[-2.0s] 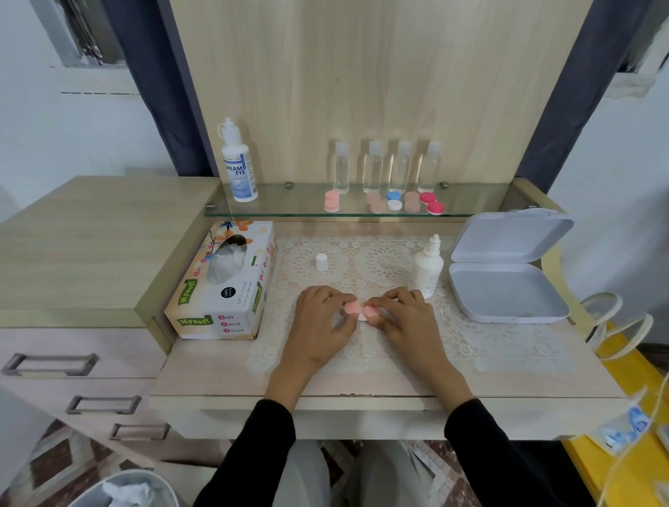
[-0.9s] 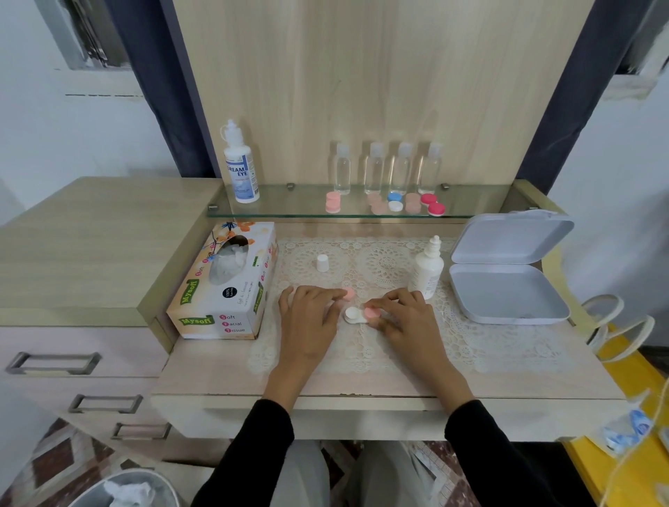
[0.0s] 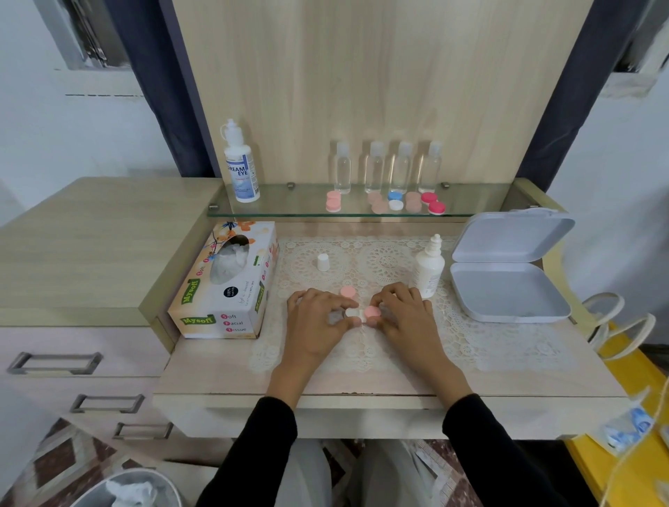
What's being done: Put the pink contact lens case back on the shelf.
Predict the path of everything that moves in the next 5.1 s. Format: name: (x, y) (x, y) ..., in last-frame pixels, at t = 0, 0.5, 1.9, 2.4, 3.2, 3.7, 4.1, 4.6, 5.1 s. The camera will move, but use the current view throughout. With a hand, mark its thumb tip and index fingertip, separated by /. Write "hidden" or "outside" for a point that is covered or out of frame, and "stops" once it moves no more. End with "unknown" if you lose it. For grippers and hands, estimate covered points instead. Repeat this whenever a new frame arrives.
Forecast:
right hand: (368, 315)/(373, 306) (369, 316)/(371, 307) (367, 316)/(376, 311) (364, 315)/(377, 311) (369, 318)/(374, 320) (367, 319)/(364, 296) (366, 317)/(368, 290) (367, 317)/(367, 308) (369, 312)/(369, 303)

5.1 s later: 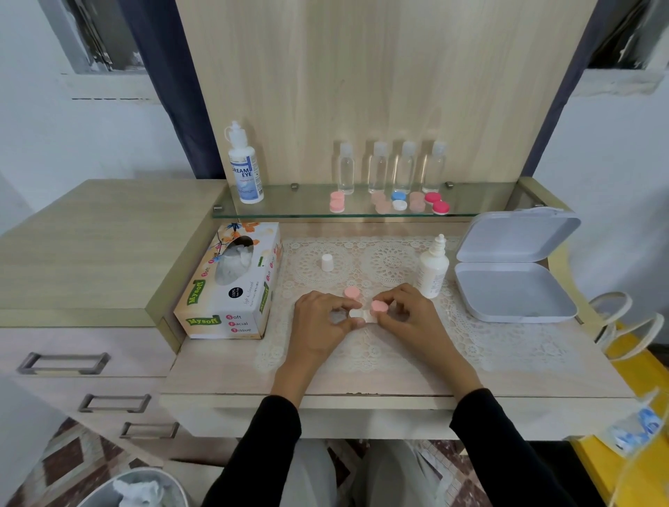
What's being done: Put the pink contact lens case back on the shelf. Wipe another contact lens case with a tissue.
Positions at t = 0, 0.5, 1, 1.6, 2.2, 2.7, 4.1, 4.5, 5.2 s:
white contact lens case base: (365, 315) (366, 314) (366, 313) (376, 313) (491, 282) (493, 285) (466, 293) (379, 325) (370, 328)
pink lens case cap: (378, 306) (374, 292) stops
left hand: (369, 320)/(362, 303) (368, 321)/(362, 302) (364, 317)/(359, 303) (362, 323)/(325, 285) (361, 324)/(325, 286) (361, 325)/(325, 286) (361, 325)/(325, 286) (347, 318)/(328, 287) (247, 235)/(255, 227)
right hand: (374, 313)/(373, 304) (376, 292)/(371, 281) (370, 320)/(373, 303) (383, 320)/(384, 304) (497, 288)/(502, 283) (503, 300)/(506, 285) (473, 301)/(482, 291) (386, 328)/(390, 318) (376, 334)/(382, 321)

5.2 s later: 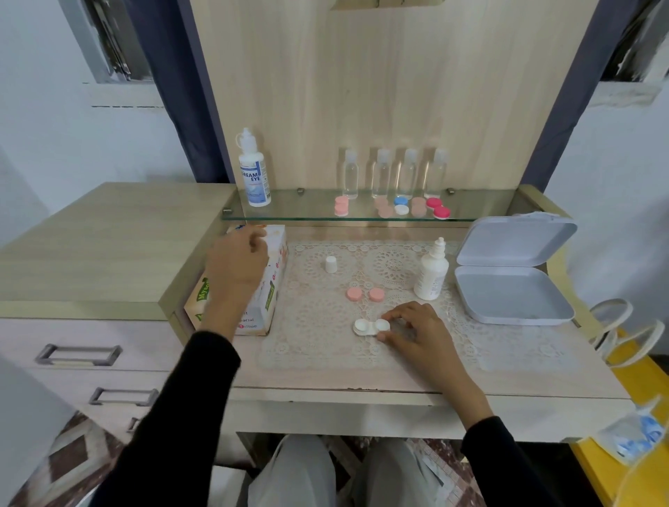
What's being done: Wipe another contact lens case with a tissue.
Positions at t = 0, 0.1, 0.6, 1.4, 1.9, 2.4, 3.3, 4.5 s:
white tissue: hidden hidden (251, 254) (300, 244) (370, 321) (360, 323) (359, 309) (366, 324)
left hand: (255, 236)/(262, 229) (245, 242)/(246, 245) (242, 241)/(242, 247) (291, 241)/(291, 225) (355, 314)/(369, 319) (368, 329)/(379, 305) (357, 317)/(355, 315) (364, 325)/(367, 316)

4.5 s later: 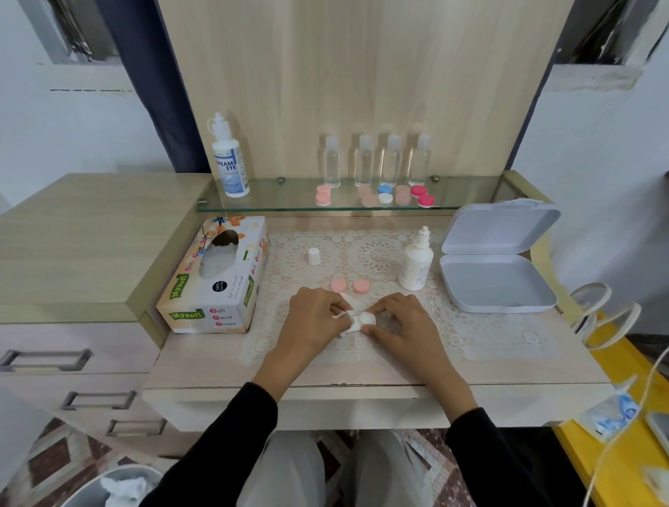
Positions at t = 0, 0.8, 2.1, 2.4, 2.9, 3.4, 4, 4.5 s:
white tissue: (350, 317) (343, 323) (345, 320) (359, 314) (357, 313) (359, 313) (372, 290) (359, 307)
right hand: (364, 325)/(369, 315) (363, 325)/(369, 313) (357, 329)/(358, 314) (374, 313)/(375, 308) (372, 315)/(374, 313) (366, 326)/(373, 328) (371, 305)/(375, 310) (367, 309)/(362, 313)

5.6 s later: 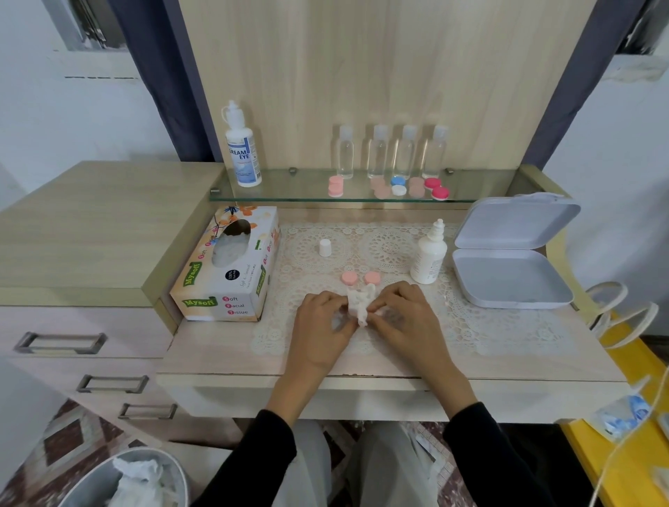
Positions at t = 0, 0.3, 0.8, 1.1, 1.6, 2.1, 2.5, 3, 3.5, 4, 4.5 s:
white tissue: (362, 302) (363, 306) (359, 304) (361, 297) (368, 304) (371, 307) (380, 307) (387, 289) (363, 294) (266, 321) (120, 385)
left hand: (361, 313)/(356, 303) (360, 316)/(355, 303) (359, 314)/(354, 307) (364, 312)/(358, 300) (364, 314)/(356, 300) (363, 314)/(356, 300) (361, 315)/(358, 302) (359, 316)/(358, 298) (329, 324)/(335, 308) (241, 340)/(251, 329) (101, 398)/(107, 387)
right hand: (369, 315)/(371, 312) (364, 318)/(372, 305) (358, 310)/(367, 308) (364, 305)/(370, 306) (375, 312)/(376, 306) (379, 309)/(384, 316) (379, 312)/(380, 314) (385, 301)/(385, 291) (373, 300)/(376, 296) (276, 331)/(279, 326) (130, 394)/(130, 386)

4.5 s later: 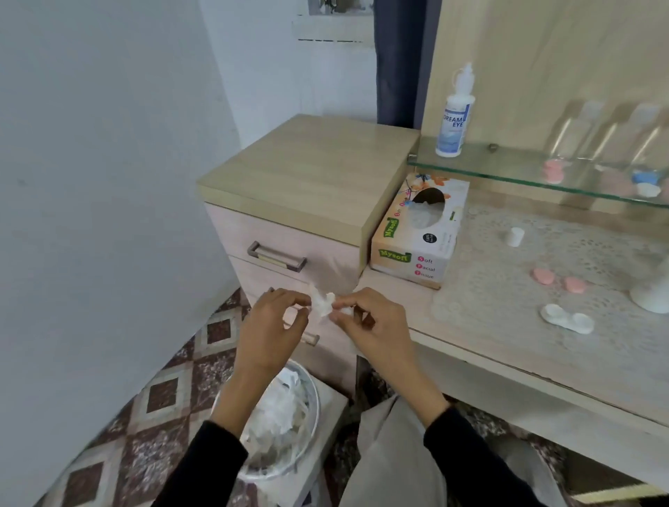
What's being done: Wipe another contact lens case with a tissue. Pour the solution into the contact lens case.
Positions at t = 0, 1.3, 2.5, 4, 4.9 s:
small white solution bottle: (653, 289) (653, 289) (653, 289) (589, 292) (584, 291)
left hand: (303, 310)/(309, 302) (273, 348)/(280, 338) (556, 320)/(546, 294) stops
right hand: (333, 314)/(333, 307) (300, 336)/(290, 326) (566, 326)/(576, 308) (635, 307)/(626, 280) (643, 287)/(610, 273)

